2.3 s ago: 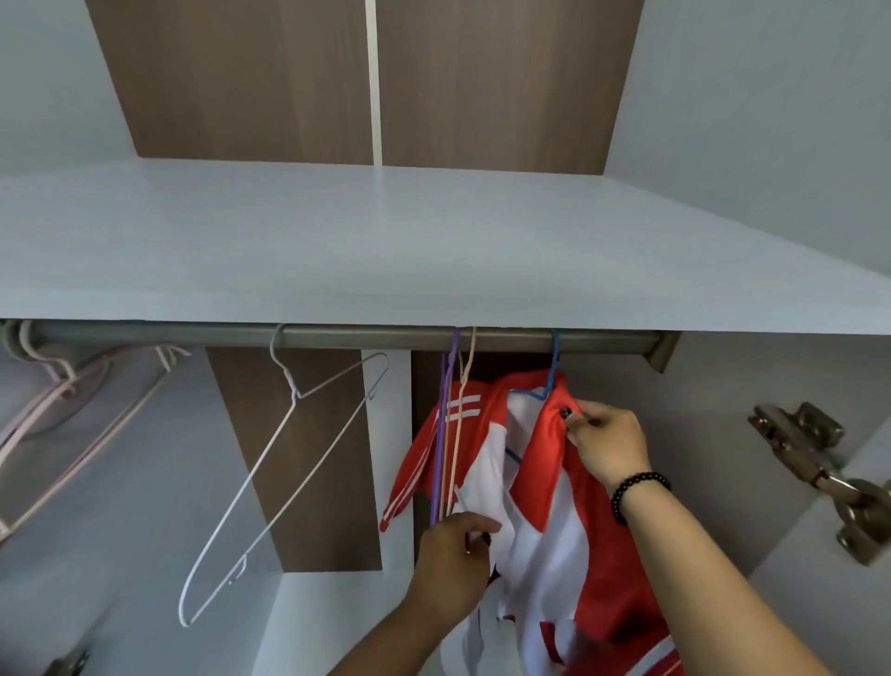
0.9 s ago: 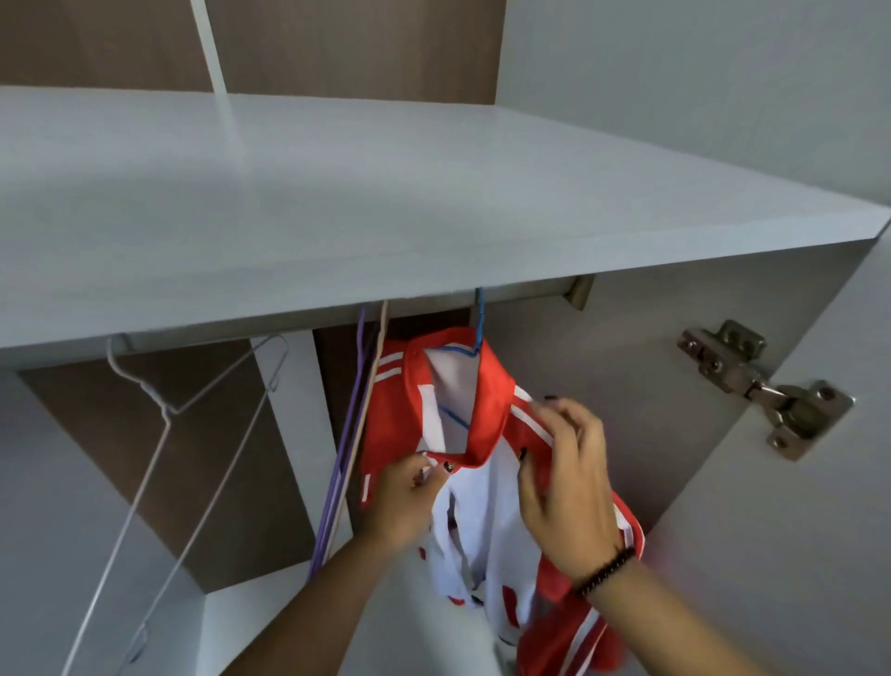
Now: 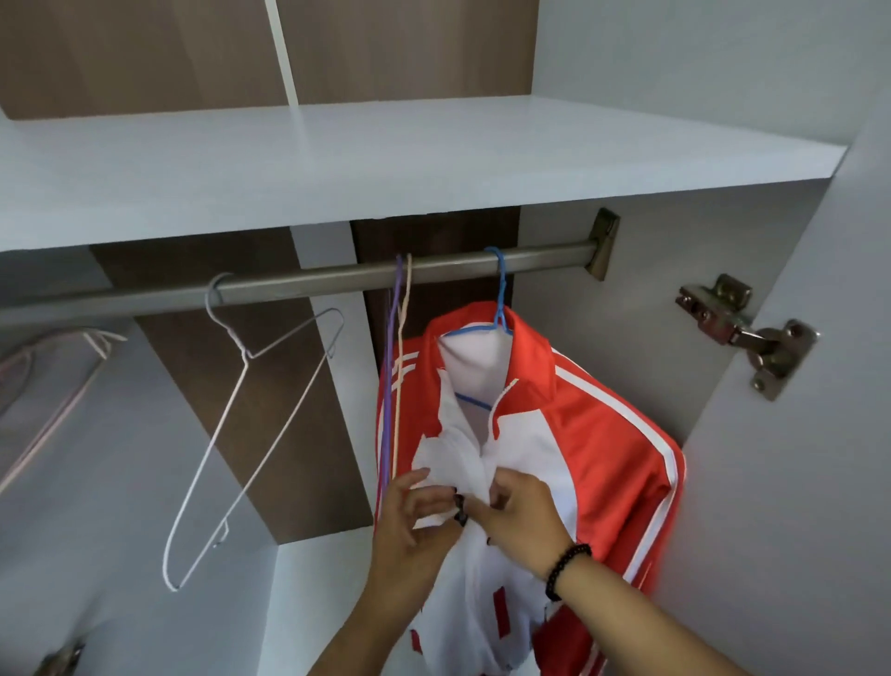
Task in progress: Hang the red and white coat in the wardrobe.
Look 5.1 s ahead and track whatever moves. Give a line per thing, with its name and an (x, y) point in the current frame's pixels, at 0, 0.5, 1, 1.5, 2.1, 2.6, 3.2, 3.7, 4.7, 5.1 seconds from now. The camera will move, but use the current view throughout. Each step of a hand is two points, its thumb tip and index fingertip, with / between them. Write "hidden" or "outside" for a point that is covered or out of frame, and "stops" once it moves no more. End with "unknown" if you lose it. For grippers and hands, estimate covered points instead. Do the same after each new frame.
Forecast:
red and white coat: (522, 474) (501, 487) (486, 563) (492, 569) (507, 550) (511, 566) (460, 648) outside outside outside
left hand: (462, 519)/(435, 475) (464, 573)/(457, 575) (452, 557)/(453, 541) outside/(418, 673) outside outside outside outside outside outside
right hand: (459, 496)/(494, 514) (403, 465)/(447, 484) outside/(480, 626) (469, 633)/(510, 669) (457, 616)/(454, 605) (536, 658)/(525, 653) outside outside outside outside

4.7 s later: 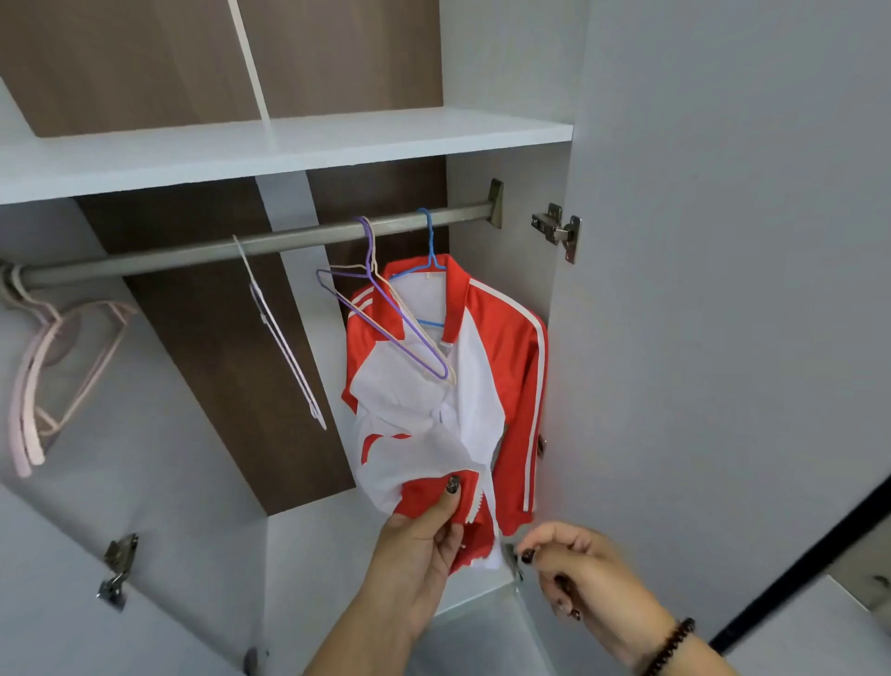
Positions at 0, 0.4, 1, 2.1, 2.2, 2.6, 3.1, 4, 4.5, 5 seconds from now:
red and white coat: (445, 404) (440, 407) (401, 406) (416, 401) (417, 403) (415, 399) (408, 399) (419, 393) (414, 397) (403, 402)
left hand: (463, 497)/(457, 480) (443, 495)/(440, 474) (334, 476)/(348, 470) (413, 459)/(404, 434) (420, 459)/(411, 436) (418, 459)/(407, 440) (419, 467)/(398, 447) (434, 465)/(427, 474) (415, 524)/(408, 506) (370, 558)/(364, 539)
right hand: (533, 568)/(519, 564) (478, 504)/(444, 513) (369, 507)/(366, 499) (426, 511)/(418, 483) (426, 511)/(419, 486) (426, 512)/(420, 482) (418, 508)/(421, 477) (445, 478)/(414, 502) (430, 514)/(428, 521) (401, 515)/(398, 513)

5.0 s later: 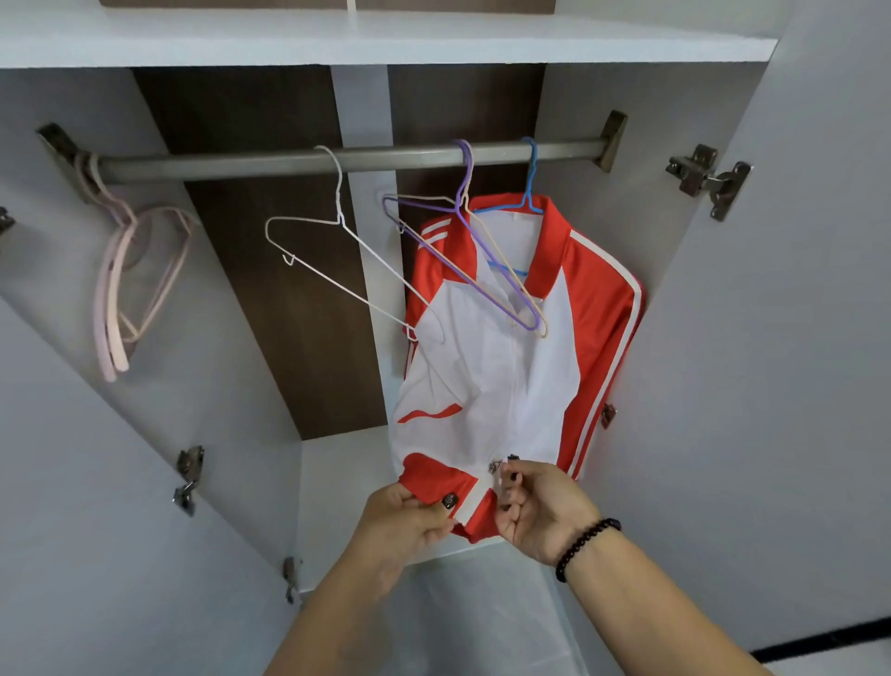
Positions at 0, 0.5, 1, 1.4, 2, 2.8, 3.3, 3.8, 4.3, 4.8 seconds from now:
red and white coat: (504, 355) (502, 359) (502, 366) (505, 366) (511, 362) (521, 342) (532, 349) (517, 350) stops
left hand: (460, 510)/(448, 490) (391, 512)/(367, 493) (419, 488)/(416, 489) (373, 515)/(360, 521) (442, 440)/(440, 435) (462, 410)/(465, 400) (527, 268)/(525, 279) (499, 366)/(482, 353) (481, 375)/(472, 384) (459, 373)/(452, 383)
right hand: (495, 473)/(499, 472) (452, 473)/(456, 473) (445, 465)/(441, 466) (442, 438)/(437, 436) (456, 411)/(453, 413) (527, 349)/(531, 346) (521, 381)/(531, 377) (515, 356)/(513, 361) (518, 304)/(516, 303) (493, 295)/(488, 296)

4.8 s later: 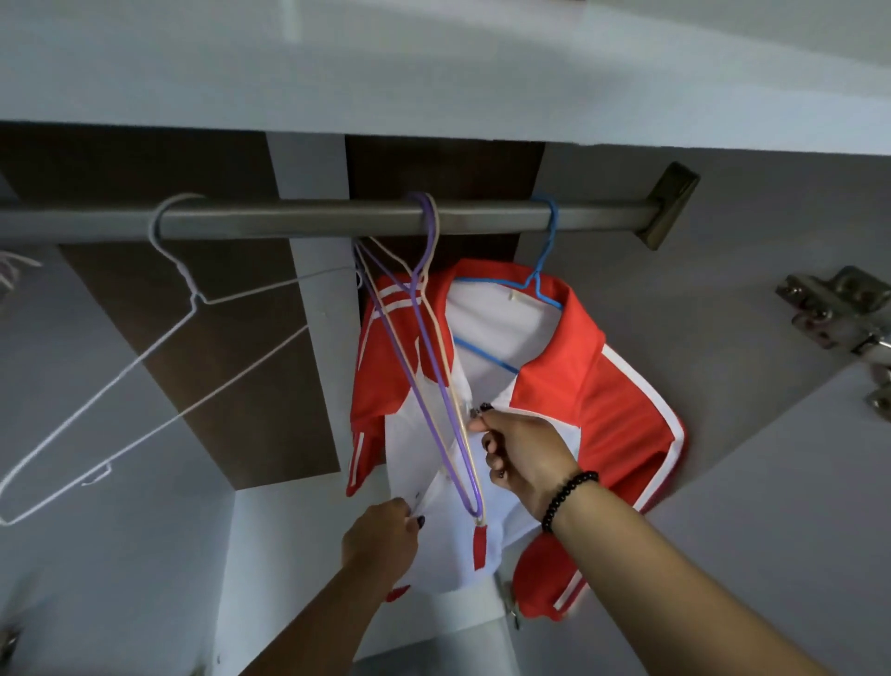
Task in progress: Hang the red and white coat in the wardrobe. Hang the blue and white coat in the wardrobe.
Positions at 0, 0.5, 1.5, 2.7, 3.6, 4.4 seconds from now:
red and white coat: (508, 425) (501, 407) (476, 513) stops
left hand: (422, 507)/(411, 517) (404, 483)/(412, 492) outside unknown
right hand: (478, 425)/(470, 432) (463, 524)/(464, 538) outside unknown

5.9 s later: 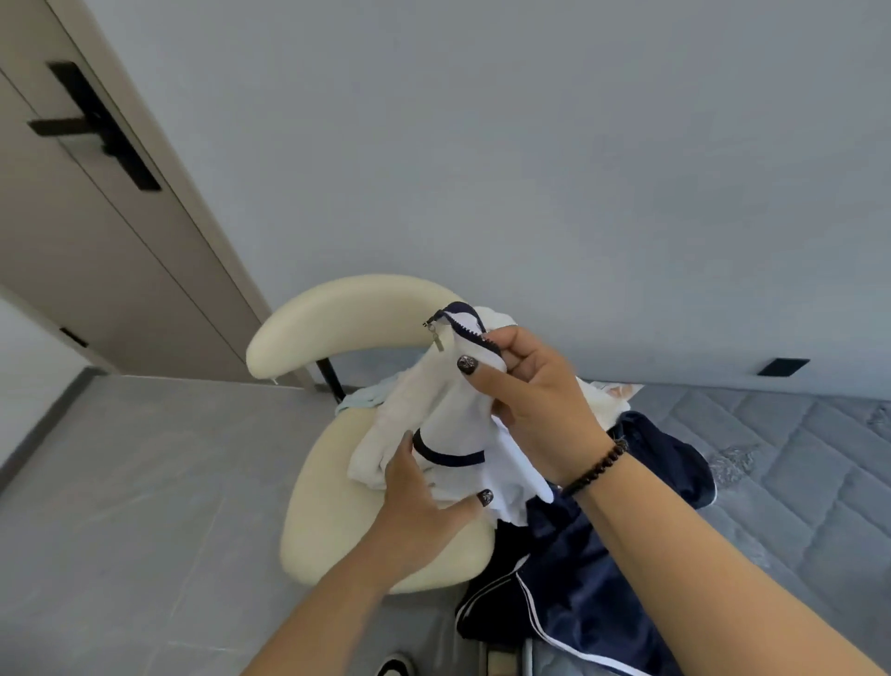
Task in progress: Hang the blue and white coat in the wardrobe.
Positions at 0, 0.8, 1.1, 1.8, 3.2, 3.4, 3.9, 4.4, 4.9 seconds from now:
blue and white coat: (543, 509) (151, 605) outside hidden hidden hidden hidden hidden hidden
left hand: (489, 494)/(454, 429) outside outside unknown
right hand: (459, 367)/(472, 352) (223, 547)/(236, 536) outside unknown

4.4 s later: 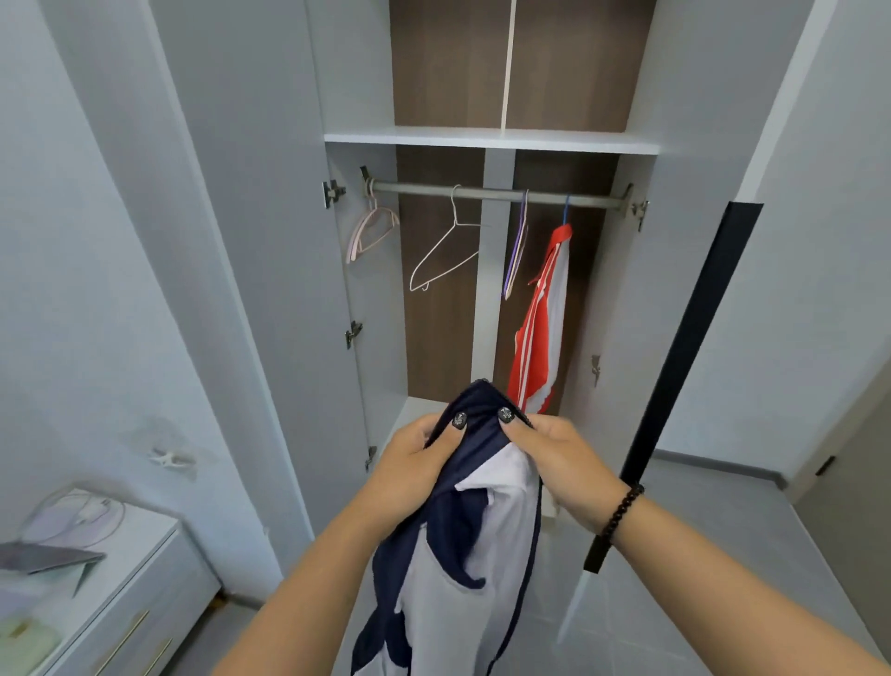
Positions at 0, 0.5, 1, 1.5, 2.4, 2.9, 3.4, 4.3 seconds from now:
blue and white coat: (457, 537) (394, 502) (323, 491) (334, 423) (442, 318) (447, 306) (428, 297) (434, 296)
left hand: (469, 415)/(481, 435) (344, 508)/(341, 500) (361, 417)/(358, 407) (343, 382)/(338, 355) (400, 286)/(373, 271) (412, 273)/(410, 278) (400, 248)/(400, 257) (417, 252)/(415, 271)
right hand: (500, 416)/(478, 437) (455, 354)/(443, 362) (368, 446)/(375, 385) (388, 350)/(373, 349) (490, 270)/(490, 281) (508, 254)/(516, 262) (489, 262)/(487, 272) (516, 250)/(509, 253)

